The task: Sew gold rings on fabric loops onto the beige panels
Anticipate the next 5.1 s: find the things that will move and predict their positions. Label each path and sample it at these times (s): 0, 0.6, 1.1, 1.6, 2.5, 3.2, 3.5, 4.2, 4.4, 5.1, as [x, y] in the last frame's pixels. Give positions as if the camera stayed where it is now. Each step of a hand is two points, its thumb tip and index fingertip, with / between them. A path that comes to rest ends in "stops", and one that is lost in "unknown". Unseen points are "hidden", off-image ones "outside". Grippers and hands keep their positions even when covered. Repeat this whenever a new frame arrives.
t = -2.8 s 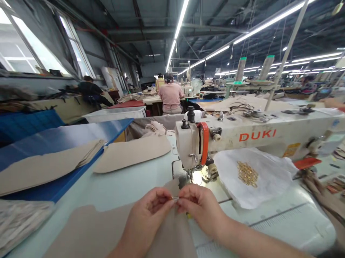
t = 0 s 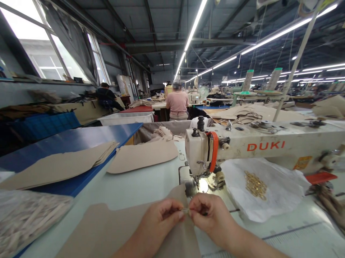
beige fabric panel: [127, 229] [132, 236] [132, 242] [132, 241] [136, 229] [139, 224] [140, 223] [139, 226] [136, 227] [137, 225]
fabric loop with gold ring: [186, 211] [185, 204] [189, 202] [191, 199] hidden hidden hidden hidden hidden hidden
left hand: [184, 213]/[184, 216] [176, 213]/[180, 198] [185, 206]/[189, 213] [186, 203]/[190, 212] [188, 202]/[190, 212] [192, 203]/[191, 210] [192, 202]/[192, 210] [191, 201]/[192, 209] [190, 204]/[193, 211] [191, 204]/[196, 206]
right hand: [192, 215]/[192, 218] [187, 205]/[192, 209] unknown

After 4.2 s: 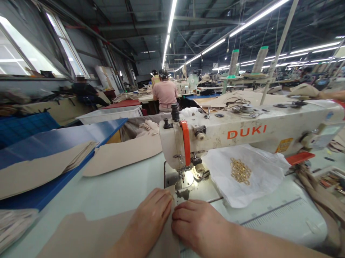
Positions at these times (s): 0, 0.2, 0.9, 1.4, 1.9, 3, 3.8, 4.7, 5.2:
beige fabric panel: [112, 234] [109, 236] [110, 233] [132, 214] [132, 208] [128, 214] [134, 209] [138, 206] [136, 209]
left hand: [172, 199]/[175, 206] [170, 202]/[175, 207] [171, 202]/[178, 202] [182, 183]/[186, 185] [183, 179]/[186, 182] [180, 186]/[186, 188] [180, 185]/[185, 189] [183, 187]/[185, 188] [185, 187]/[186, 189]
right hand: [174, 238]/[179, 237] [174, 232]/[176, 230] [175, 219]/[176, 215] [185, 199]/[186, 196] [184, 196]/[185, 194] [183, 202]/[185, 201] [182, 220]/[187, 218] stops

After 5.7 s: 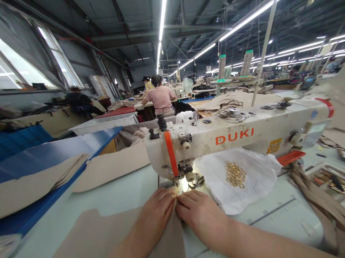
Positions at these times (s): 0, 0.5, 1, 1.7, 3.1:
beige fabric panel: [121, 231] [116, 236] [124, 223] [122, 229] [122, 222]
left hand: [177, 200]/[179, 200] [175, 199]/[180, 199] [174, 191]/[180, 191] [175, 190]/[180, 192] [171, 195]/[177, 188]
right hand: [177, 220]/[178, 214] [179, 217]/[179, 212] [180, 206]/[179, 203] [182, 205]/[179, 201] [180, 209]/[179, 206]

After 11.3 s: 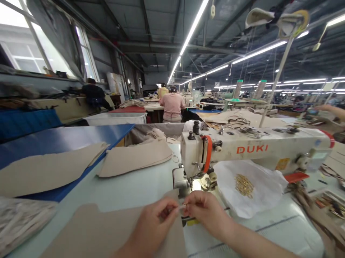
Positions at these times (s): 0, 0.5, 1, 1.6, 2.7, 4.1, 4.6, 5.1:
beige fabric panel: [116, 231] [116, 231] [116, 231] [116, 231] [116, 231] [116, 231] [126, 233] [129, 234]
small beige fabric loop: [180, 208] [177, 206] [180, 207] [179, 205] [179, 210] [182, 206] [183, 201] [185, 197]
small gold ring: [185, 206] [179, 206] [182, 207] [181, 204] [178, 210] [177, 207] [179, 202] hidden
left hand: [177, 210]/[180, 214] [174, 208]/[176, 215] [179, 208]/[176, 205] [184, 206]/[180, 206] [176, 214]/[172, 214] [169, 202]/[172, 201] [171, 204]/[176, 206] [182, 201]/[185, 209]
right hand: [183, 207]/[184, 208] [181, 208]/[177, 210] [181, 207]/[182, 208] [181, 203]/[182, 207] [184, 209]/[187, 218] [187, 208]/[186, 216] [185, 202]/[188, 205] [184, 202]/[188, 202]

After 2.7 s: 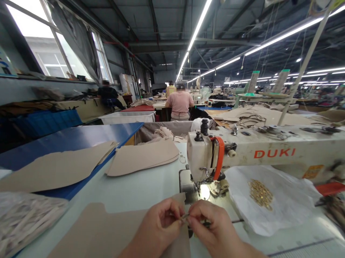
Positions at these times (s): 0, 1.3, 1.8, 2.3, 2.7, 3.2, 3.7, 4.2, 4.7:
beige fabric panel: [121, 231] [121, 231] [130, 237] [132, 240] [134, 239] [133, 239] [135, 234] stops
small beige fabric loop: [184, 218] [188, 213] [190, 206] [192, 202] [193, 203] hidden hidden hidden hidden
small gold ring: [183, 219] [183, 214] [185, 207] hidden hidden hidden hidden hidden hidden
left hand: [182, 223]/[177, 222] [175, 208]/[177, 206] [176, 209]/[182, 211] [188, 208]/[192, 216] [189, 206]/[193, 216] [189, 207]/[194, 214] [191, 206]/[194, 215] stops
right hand: [190, 218]/[193, 229] [194, 216]/[193, 225] [192, 208]/[195, 212] [191, 207]/[195, 209] [193, 206]/[196, 210] [210, 254]/[205, 246] [195, 239]/[199, 241] [196, 240]/[198, 240] [196, 230]/[195, 226]

